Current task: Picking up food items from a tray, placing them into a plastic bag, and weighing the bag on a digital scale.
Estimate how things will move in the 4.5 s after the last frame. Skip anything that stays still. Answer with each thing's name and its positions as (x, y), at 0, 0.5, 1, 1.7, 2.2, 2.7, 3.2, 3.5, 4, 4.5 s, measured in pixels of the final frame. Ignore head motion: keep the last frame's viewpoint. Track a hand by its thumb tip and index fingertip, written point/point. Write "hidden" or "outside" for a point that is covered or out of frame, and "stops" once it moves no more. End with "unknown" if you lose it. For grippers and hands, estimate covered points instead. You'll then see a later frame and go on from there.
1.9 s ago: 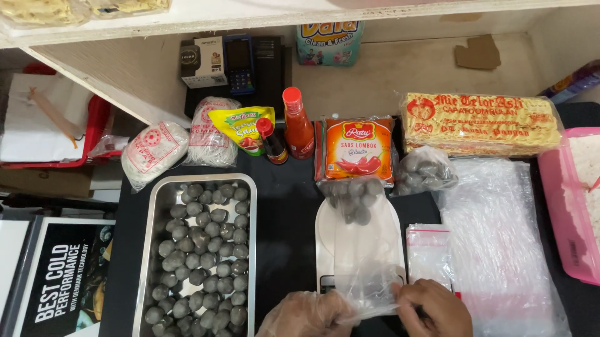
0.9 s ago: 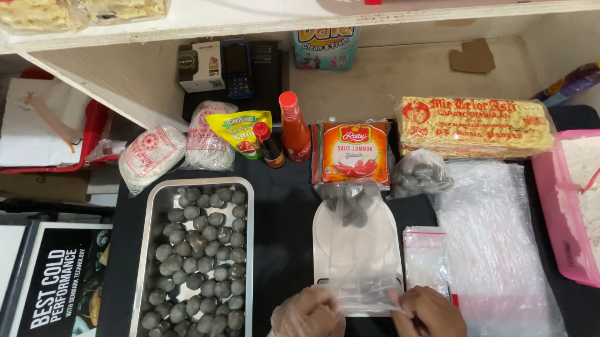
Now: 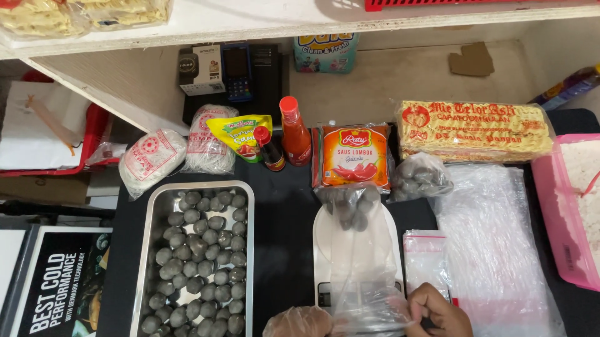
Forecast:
clear plastic bag of gray meatballs: (356, 239) (358, 241) (360, 245) (380, 259) (364, 270) (365, 272) (367, 293) (368, 297) (373, 282) (384, 273)
right hand: (411, 318)/(418, 324) (414, 333)/(429, 324) outside/(436, 333) (471, 321)/(497, 238) (372, 277)/(375, 283) (371, 282)/(370, 284) (368, 300)/(378, 315) (368, 312)/(387, 322) (388, 305)/(397, 319) (406, 294)/(410, 310)

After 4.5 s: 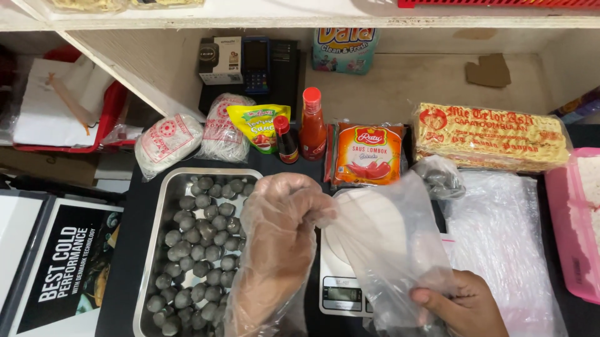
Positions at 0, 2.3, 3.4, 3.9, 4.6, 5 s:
clear plastic bag of gray meatballs: (396, 269) (362, 268) (372, 272) (366, 274) (355, 284) (369, 288)
left hand: (318, 208)/(330, 208) (353, 310)/(389, 287) (363, 270)/(378, 265) (347, 263)/(362, 258) (365, 264)/(396, 267) outside/(415, 299)
right hand: (413, 293)/(416, 309) (377, 298)/(355, 276) (397, 274)/(376, 284) (395, 291)/(374, 240) (343, 321)/(329, 308) outside

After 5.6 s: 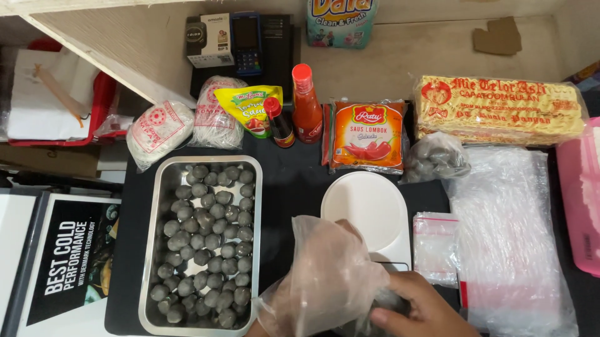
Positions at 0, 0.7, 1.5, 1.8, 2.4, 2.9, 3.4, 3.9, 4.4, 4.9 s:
clear plastic bag of gray meatballs: (347, 290) (362, 277) (358, 279) (360, 287) (357, 281) (374, 293) (375, 287) (376, 275) (369, 244) (375, 273)
left hand: outside/(422, 273) (227, 221)/(242, 179) (367, 263)/(355, 263) (339, 326)/(368, 215) (369, 254)/(372, 230) (332, 281)/(334, 254) (346, 282)/(372, 247) (356, 251)/(365, 264) (338, 233)/(363, 218) (366, 296)/(387, 252)
right hand: (368, 310)/(351, 295) (366, 295)/(351, 324) (362, 295)/(347, 314) (386, 313)/(367, 306) (354, 291)/(338, 317) (380, 297)/(376, 325) (367, 314)/(360, 314) (417, 231)/(400, 251) (481, 206)/(415, 197) (392, 226)/(368, 225)

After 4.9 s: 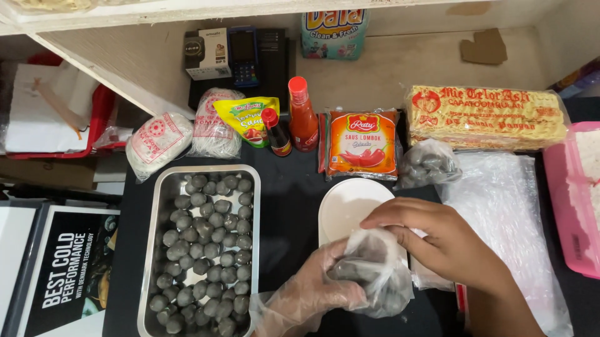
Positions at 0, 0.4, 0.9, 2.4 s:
clear plastic bag of gray meatballs: (373, 273) (369, 267) (360, 264) (394, 247)
left hand: (365, 296)/(385, 254) (356, 283)/(367, 238) (350, 280)/(356, 239) (403, 280)/(384, 211)
right hand: (389, 228)/(365, 228) (386, 206)/(374, 204) (385, 232)/(358, 222) (418, 272)/(410, 222)

